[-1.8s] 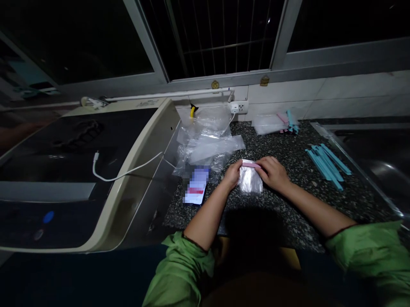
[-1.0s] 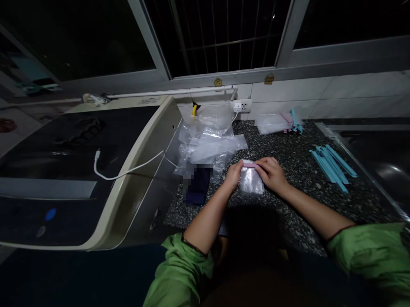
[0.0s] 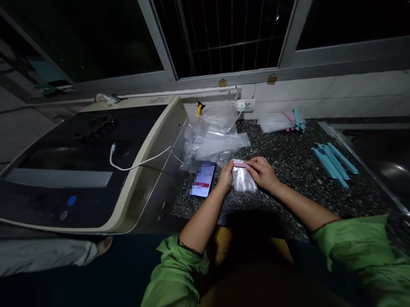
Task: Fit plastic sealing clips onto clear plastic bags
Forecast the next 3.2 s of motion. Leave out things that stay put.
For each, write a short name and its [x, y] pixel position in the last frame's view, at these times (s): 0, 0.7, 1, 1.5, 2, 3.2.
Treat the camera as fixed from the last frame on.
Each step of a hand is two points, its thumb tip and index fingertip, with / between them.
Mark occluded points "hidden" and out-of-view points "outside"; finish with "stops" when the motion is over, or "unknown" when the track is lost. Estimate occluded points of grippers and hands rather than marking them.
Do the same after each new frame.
pink sealing clip: [241, 165] [242, 165] [242, 165] [241, 164] [244, 161] [251, 160]
right hand: [247, 167]/[242, 164] [248, 166]/[244, 164] [248, 165]/[244, 164] [248, 165]/[244, 163] [250, 162]/[247, 160] [258, 158]/[256, 156]

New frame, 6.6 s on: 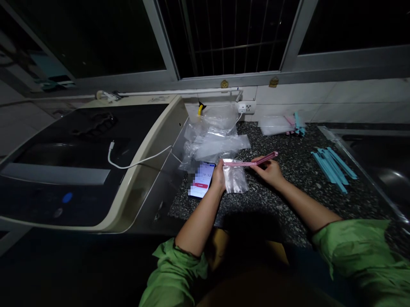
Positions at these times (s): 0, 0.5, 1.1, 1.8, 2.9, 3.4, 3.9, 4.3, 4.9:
pink sealing clip: [253, 163] [262, 156] [257, 161] [256, 162] [253, 162] [249, 162] [244, 162] [243, 165] [243, 166]
right hand: [250, 165]/[251, 163] [258, 157]/[258, 156] [251, 163]/[251, 162] [251, 163]/[251, 163] [251, 164]/[253, 162] [252, 164]/[251, 162] [249, 167]/[247, 165] [250, 170]/[246, 167] [250, 170]/[246, 168]

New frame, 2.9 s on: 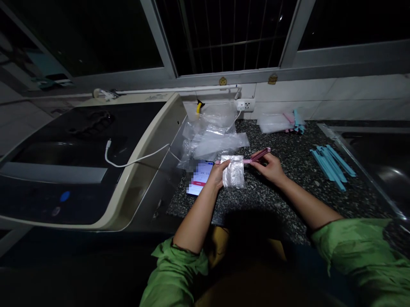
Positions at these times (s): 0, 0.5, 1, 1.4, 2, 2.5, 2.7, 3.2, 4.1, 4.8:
pink sealing clip: [251, 159] [247, 160] [242, 160] [241, 163] [241, 164] [239, 164] [239, 164] [240, 165] [240, 165] [243, 163]
small clear plastic bag: [233, 171] [234, 172] [236, 173] [237, 175] [239, 177] [240, 177] [240, 176] [240, 176] [241, 176] [242, 174]
left hand: [232, 160]/[231, 161] [235, 161]/[233, 161] [236, 162]/[235, 163] [238, 165]/[237, 166] [240, 165]/[239, 166] [240, 167]/[240, 168] [240, 166]/[239, 168] [235, 162]/[233, 166] [235, 161]/[236, 165] [237, 162]/[236, 163]
right hand: [250, 161]/[251, 160] [250, 162]/[249, 160] [247, 164]/[245, 163] [248, 168]/[245, 165] [248, 168]/[245, 166] [249, 168]/[245, 166] [249, 168]/[245, 166] [248, 168]/[244, 165] [250, 167]/[246, 164] [249, 165]/[252, 166]

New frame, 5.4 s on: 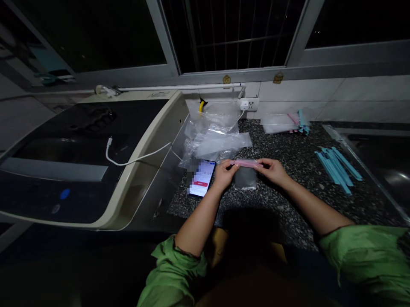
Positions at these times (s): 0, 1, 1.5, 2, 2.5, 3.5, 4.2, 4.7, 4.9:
pink sealing clip: [246, 164] [253, 154] [244, 163] [242, 159] [242, 159] [272, 137] [285, 118] stops
small clear plastic bag: [245, 176] [251, 166] [244, 173] [239, 169] [240, 169] [264, 144] [272, 121] stops
left hand: [239, 164]/[239, 167] [247, 168]/[242, 176] [244, 164]/[240, 162] [237, 160]/[236, 162] [236, 160]/[236, 160] [262, 145]/[261, 143] [276, 129]/[274, 119] [271, 133]/[267, 123] [268, 138]/[267, 129]
right hand: [252, 166]/[252, 166] [260, 158]/[260, 158] [253, 165]/[254, 165] [245, 175]/[250, 177] [249, 169]/[251, 163] [276, 144]/[277, 144] [286, 123]/[288, 124] [285, 123]/[291, 121] [281, 127]/[283, 126]

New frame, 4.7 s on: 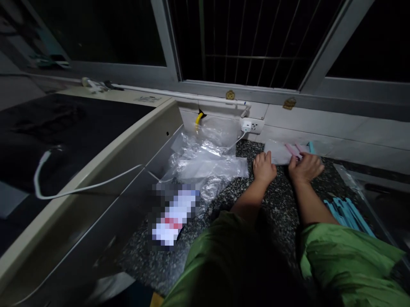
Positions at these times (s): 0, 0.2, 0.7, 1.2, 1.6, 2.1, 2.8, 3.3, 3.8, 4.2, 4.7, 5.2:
small clear plastic bag: hidden hidden hidden [227, 167] [239, 167] [261, 203] [270, 221] [275, 225] [263, 234] [259, 231] [254, 217] [249, 212]
left hand: [274, 164]/[271, 152] [270, 171]/[270, 160] [233, 187]/[227, 175] [238, 191]/[229, 179] [235, 184]/[230, 172] [250, 203]/[250, 202] [258, 222]/[258, 227] [262, 229]/[256, 237] [265, 230]/[262, 230] [259, 220]/[260, 224] [246, 201]/[247, 205] [240, 194]/[241, 197]
right hand: [293, 155]/[299, 154] [287, 161]/[289, 159] [243, 164]/[242, 162] [239, 163]/[238, 163] [249, 163]/[248, 164] [274, 210]/[275, 208] [277, 216]/[276, 214] [284, 212]/[283, 211] [268, 223]/[268, 221] [263, 224]/[264, 222] [256, 229]/[259, 226] [250, 234]/[251, 231]

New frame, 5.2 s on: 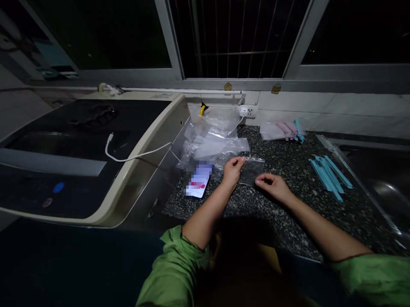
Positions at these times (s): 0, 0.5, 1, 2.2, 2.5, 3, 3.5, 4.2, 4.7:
small clear plastic bag: [252, 171] [258, 178] [259, 182] [255, 181] [255, 184] [256, 181] [255, 181] [255, 184] [254, 184]
left hand: [245, 156]/[245, 160] [256, 164]/[255, 168] [260, 170]/[257, 172] [251, 164]/[250, 167] [256, 172]/[255, 173] [255, 171]/[254, 172] [254, 170]/[252, 170] [258, 173]/[255, 172] [258, 173]/[256, 173]
right hand: [255, 181]/[256, 183] [263, 173]/[263, 174] [262, 175]/[262, 176] stops

